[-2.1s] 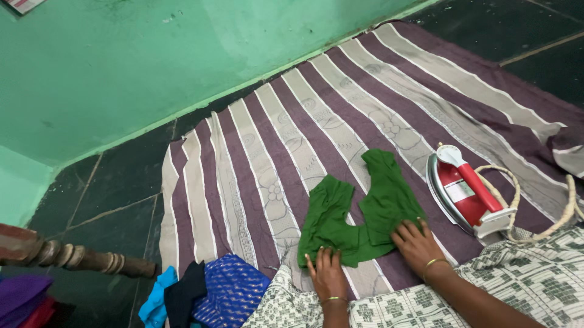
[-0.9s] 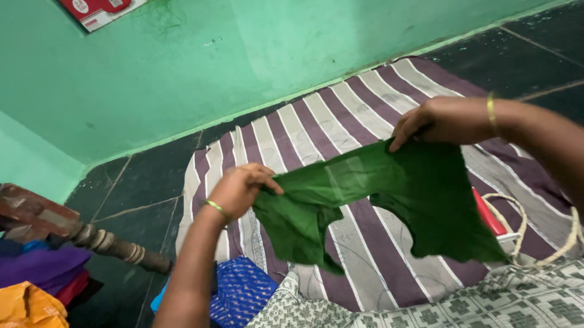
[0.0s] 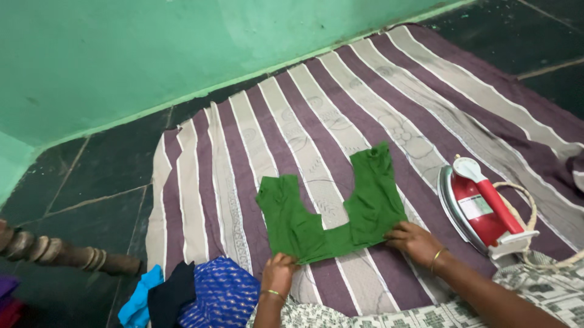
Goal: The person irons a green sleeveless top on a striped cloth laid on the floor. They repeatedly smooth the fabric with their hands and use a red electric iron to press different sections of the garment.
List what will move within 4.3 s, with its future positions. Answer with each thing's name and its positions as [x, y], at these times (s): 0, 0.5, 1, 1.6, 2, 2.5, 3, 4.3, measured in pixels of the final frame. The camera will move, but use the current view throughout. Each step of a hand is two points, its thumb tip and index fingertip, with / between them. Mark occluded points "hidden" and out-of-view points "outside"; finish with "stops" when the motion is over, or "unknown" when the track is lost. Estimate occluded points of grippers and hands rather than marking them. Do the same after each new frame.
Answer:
green sleeveless top: [345, 235] [350, 240] [343, 235] [351, 229] [345, 233] [344, 236] [373, 233] [367, 219]
red and white electric iron: [480, 209] [480, 209] [480, 209] [480, 209] [480, 209] [476, 205] [492, 210] [492, 210]
left hand: [291, 264]/[299, 263] [300, 274]/[310, 267] [356, 251]/[340, 239] [354, 243]/[350, 253] [359, 249]/[352, 252] [351, 249]/[345, 252] [383, 189]/[374, 185] [382, 179]/[374, 174]
right hand: [400, 243]/[388, 241] [427, 244]/[415, 240] [433, 244]/[426, 239] [413, 245]/[409, 242] [423, 223]/[425, 224] [475, 194]/[486, 190] [402, 246]/[401, 241] [402, 240]/[402, 237]

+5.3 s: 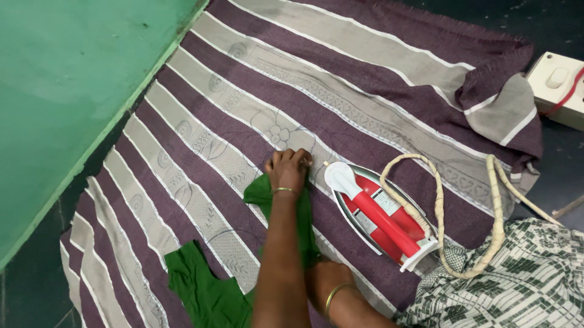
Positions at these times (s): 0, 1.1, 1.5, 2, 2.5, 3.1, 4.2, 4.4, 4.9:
green sleeveless top: [254, 293] [286, 259] [286, 251] [285, 262] [275, 270] [269, 289] stops
red and white electric iron: [376, 215] [376, 215] [376, 215] [376, 215] [376, 215] [371, 220] [327, 276] [326, 272] [310, 255]
left hand: [308, 164]/[308, 160] [296, 267]/[259, 251] [294, 258]/[276, 246] [283, 250]/[275, 253] [274, 274]/[256, 274] [344, 274]/[336, 267] [301, 313]/[278, 293] [298, 316]/[277, 295] [297, 318]/[281, 295]
right hand: [318, 287]/[318, 284] [353, 260]/[345, 253] [342, 266]/[332, 250] [347, 277]/[333, 268] [343, 275]/[331, 268] [368, 208]/[371, 193] [295, 270]/[312, 242] [297, 267]/[318, 242] [281, 247]/[306, 230]

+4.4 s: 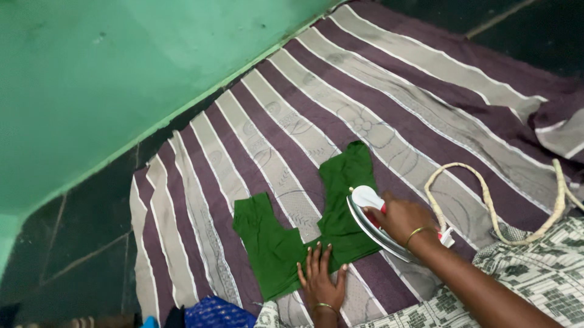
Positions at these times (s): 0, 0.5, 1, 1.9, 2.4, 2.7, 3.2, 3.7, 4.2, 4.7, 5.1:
red and white electric iron: [388, 223] [377, 207] [354, 198] [388, 244] [377, 217] [363, 204] [370, 213] [409, 237] [413, 215] [404, 209] [404, 211]
left hand: [344, 266]/[327, 246] [345, 265]/[331, 247] [344, 266]/[330, 248] [330, 262]/[326, 264] [345, 262]/[329, 260] [349, 260]/[332, 258] [349, 265]/[336, 259] [342, 263]/[334, 259] [359, 250]/[360, 252] [381, 242]/[387, 248] [390, 247]/[393, 252]
right hand: [369, 210]/[384, 200] [357, 194]/[376, 190] [335, 186]/[357, 182] [367, 244]/[381, 226] [356, 210]/[370, 195] [341, 194]/[361, 186] [347, 203]/[368, 200] [395, 245]/[397, 221] [396, 215]/[401, 194] [380, 206]/[394, 191] [380, 207]/[395, 196]

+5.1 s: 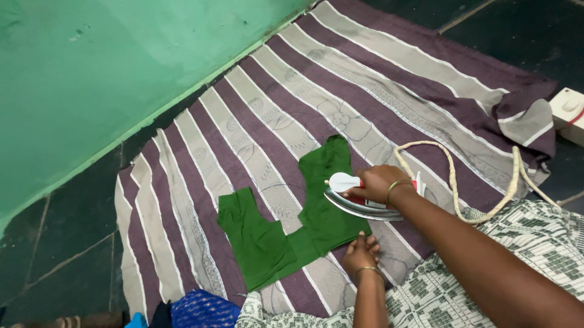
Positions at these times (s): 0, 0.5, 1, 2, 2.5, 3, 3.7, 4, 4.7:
red and white electric iron: [370, 198] [371, 204] [371, 207] [378, 216] [377, 227] [372, 214] [367, 206] [377, 219] [374, 225]
left hand: [361, 233]/[364, 238] [361, 239]/[364, 243] [343, 238]/[348, 240] [349, 244]/[354, 246] [313, 252]/[318, 252] [330, 238]/[325, 242] [339, 245]/[335, 248] [317, 251]/[319, 253] [326, 252]/[329, 258]
right hand: [347, 194]/[361, 184] [347, 207]/[361, 194] [349, 209]/[358, 193] [359, 217]/[365, 197] [359, 231]/[366, 212] [355, 216]/[361, 197] [350, 209]/[357, 191] [363, 227]/[368, 208] [359, 232]/[366, 212]

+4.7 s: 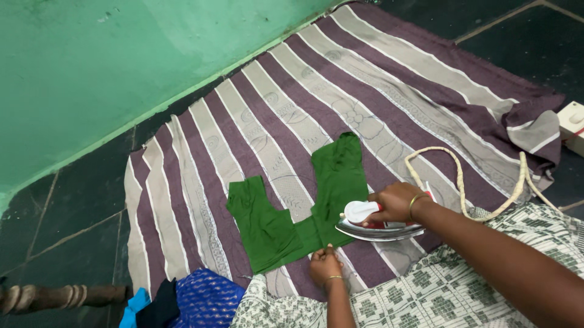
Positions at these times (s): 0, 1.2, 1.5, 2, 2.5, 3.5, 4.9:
red and white electric iron: [381, 220] [350, 209] [356, 220] [362, 204] [363, 203] [348, 188] [341, 206]
left hand: [330, 245]/[332, 252] [309, 242]/[302, 235] [303, 236]/[301, 233] [305, 237]/[303, 234] [309, 236]/[305, 234] [319, 222]/[308, 207] [318, 230]/[298, 216]
right hand: [367, 224]/[374, 208] [329, 205]/[346, 198] [340, 221]/[351, 202] [343, 199]/[358, 189] [342, 199]/[358, 184] [329, 177]/[351, 179] [322, 199]/[336, 190]

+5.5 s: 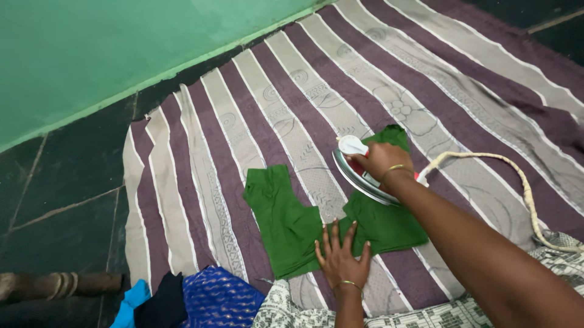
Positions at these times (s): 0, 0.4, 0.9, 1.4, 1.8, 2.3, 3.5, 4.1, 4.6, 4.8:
green sleeveless top: [349, 217] [349, 217] [349, 217] [349, 217] [349, 217] [349, 217] [349, 217] [347, 222] [349, 232] [353, 233]
red and white electric iron: [372, 170] [388, 183] [414, 235] [390, 184] [380, 172] [406, 220] [503, 165] stops
left hand: [367, 242]/[354, 223] [363, 245]/[348, 223] [363, 250]/[348, 228] [365, 245]/[352, 222] [366, 242]/[353, 221] [363, 253]/[341, 229] [365, 254]/[351, 231] [402, 248]/[401, 240] [398, 288]/[401, 280] [414, 299]/[406, 286]
right hand: [349, 158]/[368, 161] [365, 167]/[384, 171] [390, 216]/[414, 219] [370, 169]/[390, 174] [359, 156]/[377, 163] [384, 205]/[405, 209] [490, 141]/[510, 130] [447, 196]/[453, 191] [436, 196]/[430, 189] [428, 190]/[422, 180]

